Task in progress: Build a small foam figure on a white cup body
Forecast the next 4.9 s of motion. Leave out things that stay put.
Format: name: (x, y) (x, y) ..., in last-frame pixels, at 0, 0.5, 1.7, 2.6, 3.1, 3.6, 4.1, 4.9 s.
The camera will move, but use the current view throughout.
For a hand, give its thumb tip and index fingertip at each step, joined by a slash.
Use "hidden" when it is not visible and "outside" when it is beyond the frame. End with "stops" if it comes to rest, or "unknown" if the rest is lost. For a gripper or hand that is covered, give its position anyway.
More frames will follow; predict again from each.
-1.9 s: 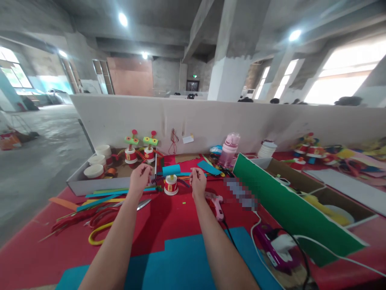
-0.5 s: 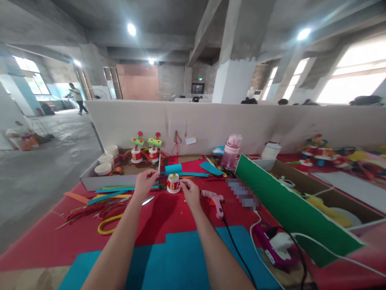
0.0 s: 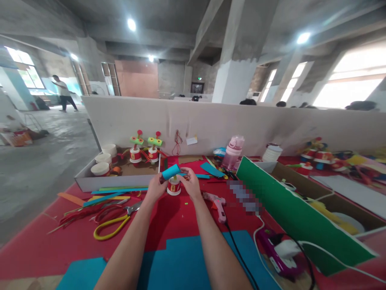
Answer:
left hand: (168, 182)/(168, 178) (171, 175)/(171, 177) (177, 179)/(178, 182) (176, 179)/(178, 180) (176, 180)/(175, 179) (157, 183)/(157, 192) (162, 188)/(161, 194) (160, 190)/(162, 188)
right hand: (179, 174)/(181, 169) (180, 173)/(181, 175) (178, 173)/(183, 185) (179, 173)/(181, 184) (191, 170)/(185, 175) (197, 185)/(191, 192) (172, 209)/(173, 219) (184, 207)/(182, 209)

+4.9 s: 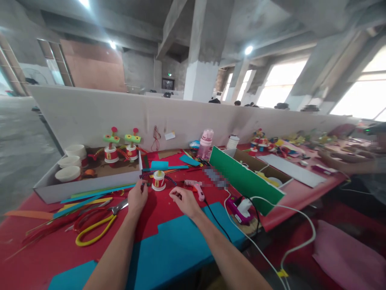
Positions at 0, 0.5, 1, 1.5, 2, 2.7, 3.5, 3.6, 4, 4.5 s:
yellow foam disc: hidden hidden hidden hidden hidden (162, 197) (160, 204) (161, 205) (152, 219) (152, 219)
yellow foam disc: hidden hidden hidden hidden hidden (162, 198) (161, 203) (162, 202) (165, 207) (165, 207)
yellow foam disc: hidden hidden hidden hidden hidden (162, 197) (161, 201) (163, 200) (166, 198) (179, 201)
left hand: (145, 185)/(147, 183) (148, 187)/(149, 186) (151, 188)/(152, 186) (152, 189)/(153, 187) (152, 188)/(153, 188) (152, 191)/(153, 196) (161, 198)/(159, 204) (161, 200)/(160, 201) (155, 198)/(156, 197) (151, 199)/(155, 198)
right hand: (171, 194)/(169, 197) (203, 162)/(202, 163) (200, 166)/(201, 164) (201, 166)/(201, 164) (203, 160)/(204, 161) (164, 199)/(164, 201) (163, 200)/(163, 204) (164, 199)/(163, 203) (169, 197)/(167, 202) (179, 197)/(180, 198)

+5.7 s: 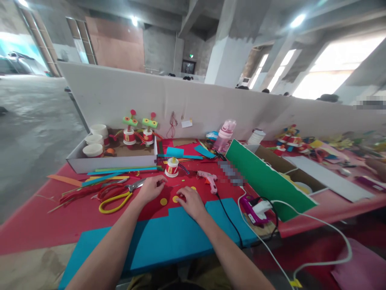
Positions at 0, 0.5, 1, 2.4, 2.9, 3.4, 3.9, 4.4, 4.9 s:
white marker pen: hidden hidden hidden hidden hidden hidden hidden (189, 187) (196, 190)
left hand: (163, 184)/(166, 183) (164, 186)/(167, 185) (163, 185)/(167, 184) (163, 178)/(161, 185) (160, 181)/(163, 182) (117, 168)/(120, 168) (123, 173)/(122, 174) (178, 190)/(179, 188) (158, 202)/(172, 204)
right hand: (176, 199)/(176, 197) (186, 193)/(180, 186) (190, 183)/(187, 185) (209, 185)/(211, 180) (208, 182)/(208, 184) (177, 179)/(175, 182) (179, 181)/(177, 184) (191, 178)/(184, 180) (182, 190)/(184, 193)

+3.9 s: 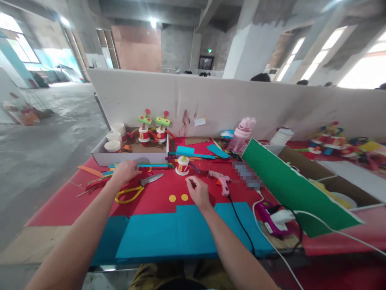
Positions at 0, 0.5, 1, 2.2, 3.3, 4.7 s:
white marker pen: hidden (198, 186) (206, 189) (201, 190) stops
left hand: (137, 167)/(136, 168) (186, 188)/(188, 185) (167, 197)/(181, 201) (167, 198)/(184, 199) (169, 199)/(184, 200) (171, 199)/(182, 201)
right hand: (188, 179)/(186, 182) (200, 176)/(193, 178) (190, 188)/(193, 191) (188, 189)/(191, 193) stops

